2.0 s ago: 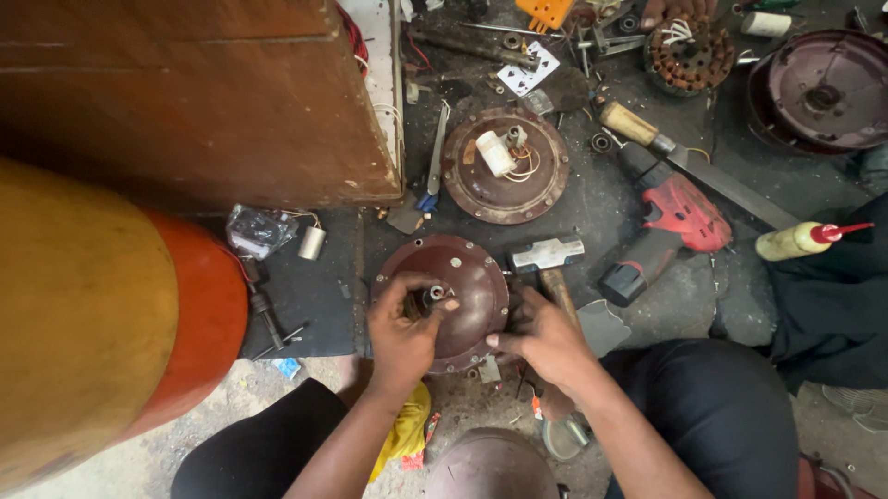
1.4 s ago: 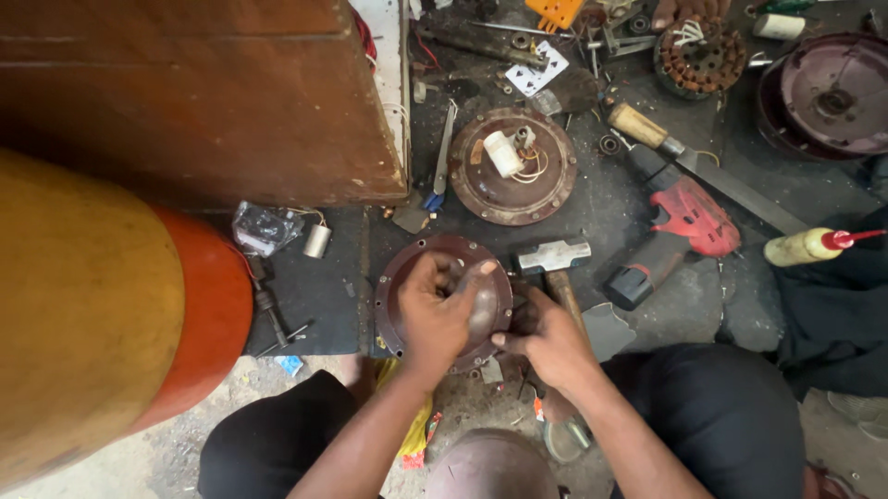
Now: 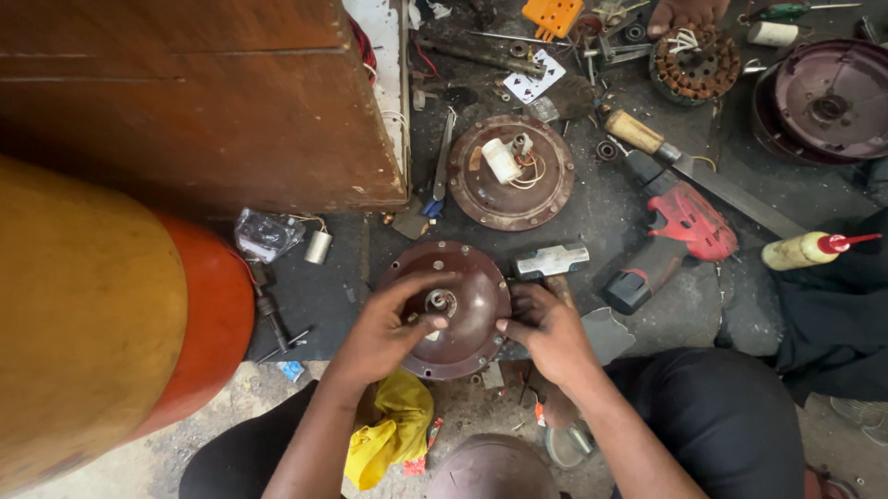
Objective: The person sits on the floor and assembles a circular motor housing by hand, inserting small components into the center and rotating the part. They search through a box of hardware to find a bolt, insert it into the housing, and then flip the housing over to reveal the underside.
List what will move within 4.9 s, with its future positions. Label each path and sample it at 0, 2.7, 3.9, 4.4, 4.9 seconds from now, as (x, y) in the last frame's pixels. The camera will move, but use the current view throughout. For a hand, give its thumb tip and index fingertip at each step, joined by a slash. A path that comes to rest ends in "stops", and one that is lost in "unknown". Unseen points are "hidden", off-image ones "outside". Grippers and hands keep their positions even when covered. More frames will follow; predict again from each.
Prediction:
left hand: (445, 325)/(451, 280) (446, 299)/(455, 287) (420, 277)/(407, 260) (416, 277)/(406, 251) (413, 279)/(401, 254)
right hand: (500, 325)/(505, 293) outside (612, 227)/(602, 207) (547, 291)/(562, 266) (574, 256)/(527, 265)

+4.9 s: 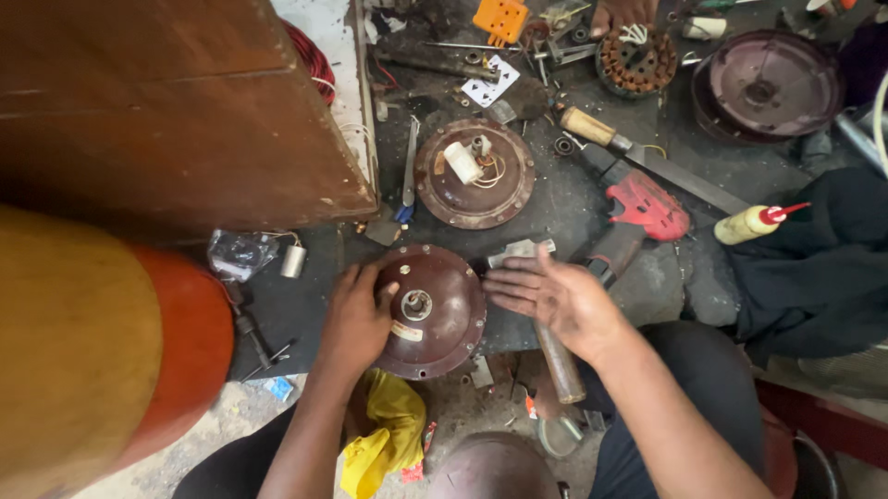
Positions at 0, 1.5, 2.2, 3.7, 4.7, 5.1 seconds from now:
left hand: (393, 285)/(378, 262) (387, 287)/(373, 264) (387, 285)/(376, 263) (447, 303)/(440, 313) (425, 293)/(427, 291) (425, 288)/(427, 285)
right hand: (544, 248)/(502, 262) (536, 254)/(492, 268) (532, 255)/(493, 266) (465, 330)/(461, 266) (664, 406)/(661, 443) (837, 453)/(822, 453)

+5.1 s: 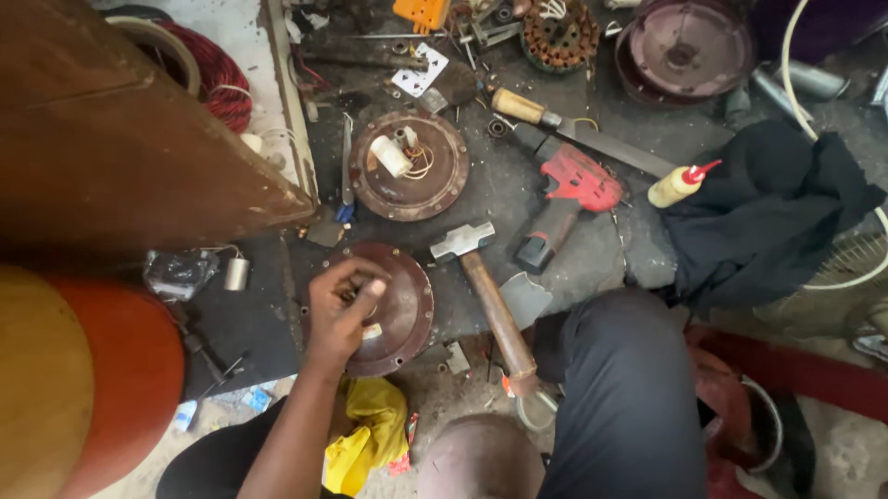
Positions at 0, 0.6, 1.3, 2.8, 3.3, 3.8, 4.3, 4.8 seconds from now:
left hand: (379, 284)/(382, 281) (393, 284)/(389, 285) (400, 284)/(397, 286) (402, 282)/(398, 285) (401, 292)/(390, 280) (374, 307)/(364, 294) (369, 308)/(375, 281) (370, 306)/(374, 290)
right hand: (762, 393)/(751, 395) (551, 309)/(548, 295) (732, 435)/(746, 453) (478, 296)/(483, 277) (419, 325)/(429, 257) (423, 334)/(431, 268) (416, 345)/(424, 258) (419, 341)/(425, 260)

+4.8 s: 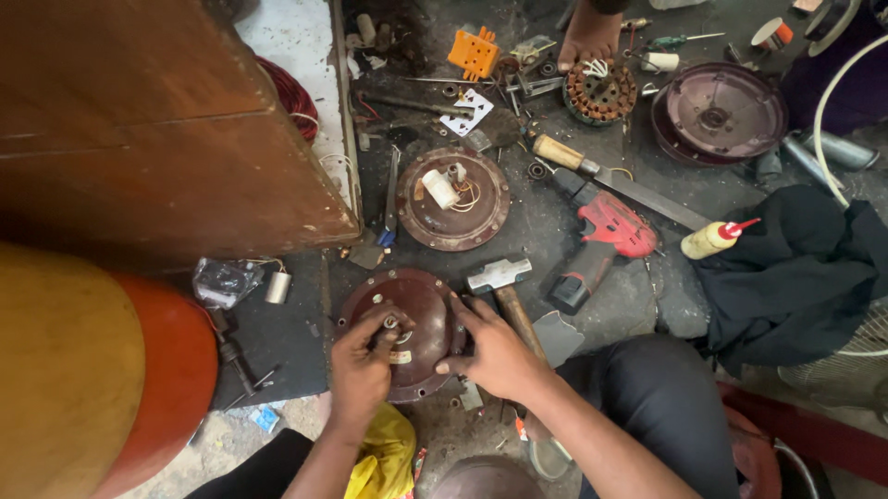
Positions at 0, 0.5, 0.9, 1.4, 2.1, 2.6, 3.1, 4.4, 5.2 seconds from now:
cardboard box of nuts and bolts: hidden hidden outside (617, 55) (588, 234) (582, 243) (595, 232) stops
left hand: (394, 331)/(400, 315) (401, 319)/(404, 298) (401, 203)/(380, 155) outside (487, 275)/(494, 243) (482, 272)/(477, 265) (394, 318)/(390, 287) (402, 334)/(397, 310) (406, 336)/(400, 311)
right hand: (441, 371)/(453, 291) (555, 256)/(578, 245) outside (806, 88)/(793, 31) (685, 292)/(668, 255) (668, 288)/(659, 254) (623, 238)/(646, 195) (573, 252)/(575, 220) (626, 223)/(630, 200)

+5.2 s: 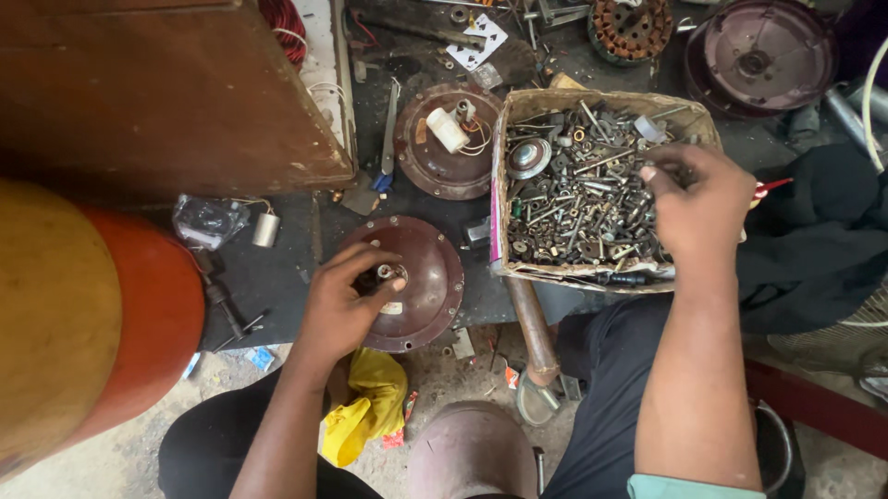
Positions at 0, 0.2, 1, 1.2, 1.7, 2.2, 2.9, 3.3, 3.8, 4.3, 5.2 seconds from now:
maroon round motor housing with center shaft: (397, 283) (396, 283) (403, 278) (407, 279) stops
small silver bolt: hidden hidden hidden (465, 309) (492, 296) (476, 304) stops
left hand: (401, 286)/(395, 260) (400, 286)/(394, 260) (396, 275)/(404, 255) (407, 282)/(406, 247) (433, 288)/(387, 220) (434, 290)/(391, 223) stops
right hand: (641, 178)/(647, 153) (589, 208)/(591, 184) (545, 223)/(549, 207) (479, 308)/(473, 296) (500, 302)/(497, 287) (488, 309)/(485, 295) (482, 309)/(478, 297) stops

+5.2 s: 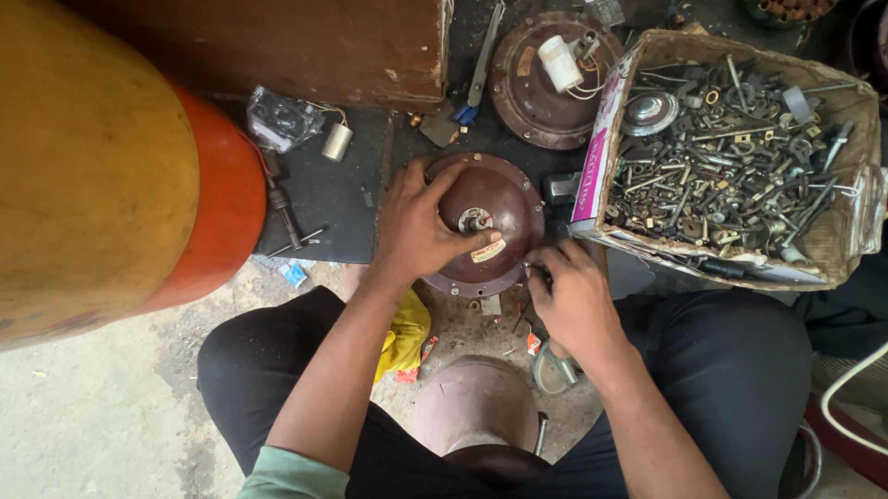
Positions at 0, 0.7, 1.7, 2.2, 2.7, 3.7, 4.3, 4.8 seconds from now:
small silver bolt: (526, 265) (528, 264) (544, 258) (554, 254) (611, 240) hidden hidden hidden
left hand: (495, 241)/(463, 162) (495, 241)/(464, 159) (488, 246)/(461, 166) (485, 256)/(473, 167) (484, 260)/(478, 175) (476, 228)/(486, 199) (476, 219)/(483, 212) (474, 219)/(482, 214)
right hand: (536, 273)/(532, 259) (534, 271)/(532, 258) (516, 272)/(528, 264) (568, 266)/(563, 252) (618, 260)/(625, 237) (744, 218)/(777, 171) (680, 189)/(704, 132) (662, 226)/(637, 180)

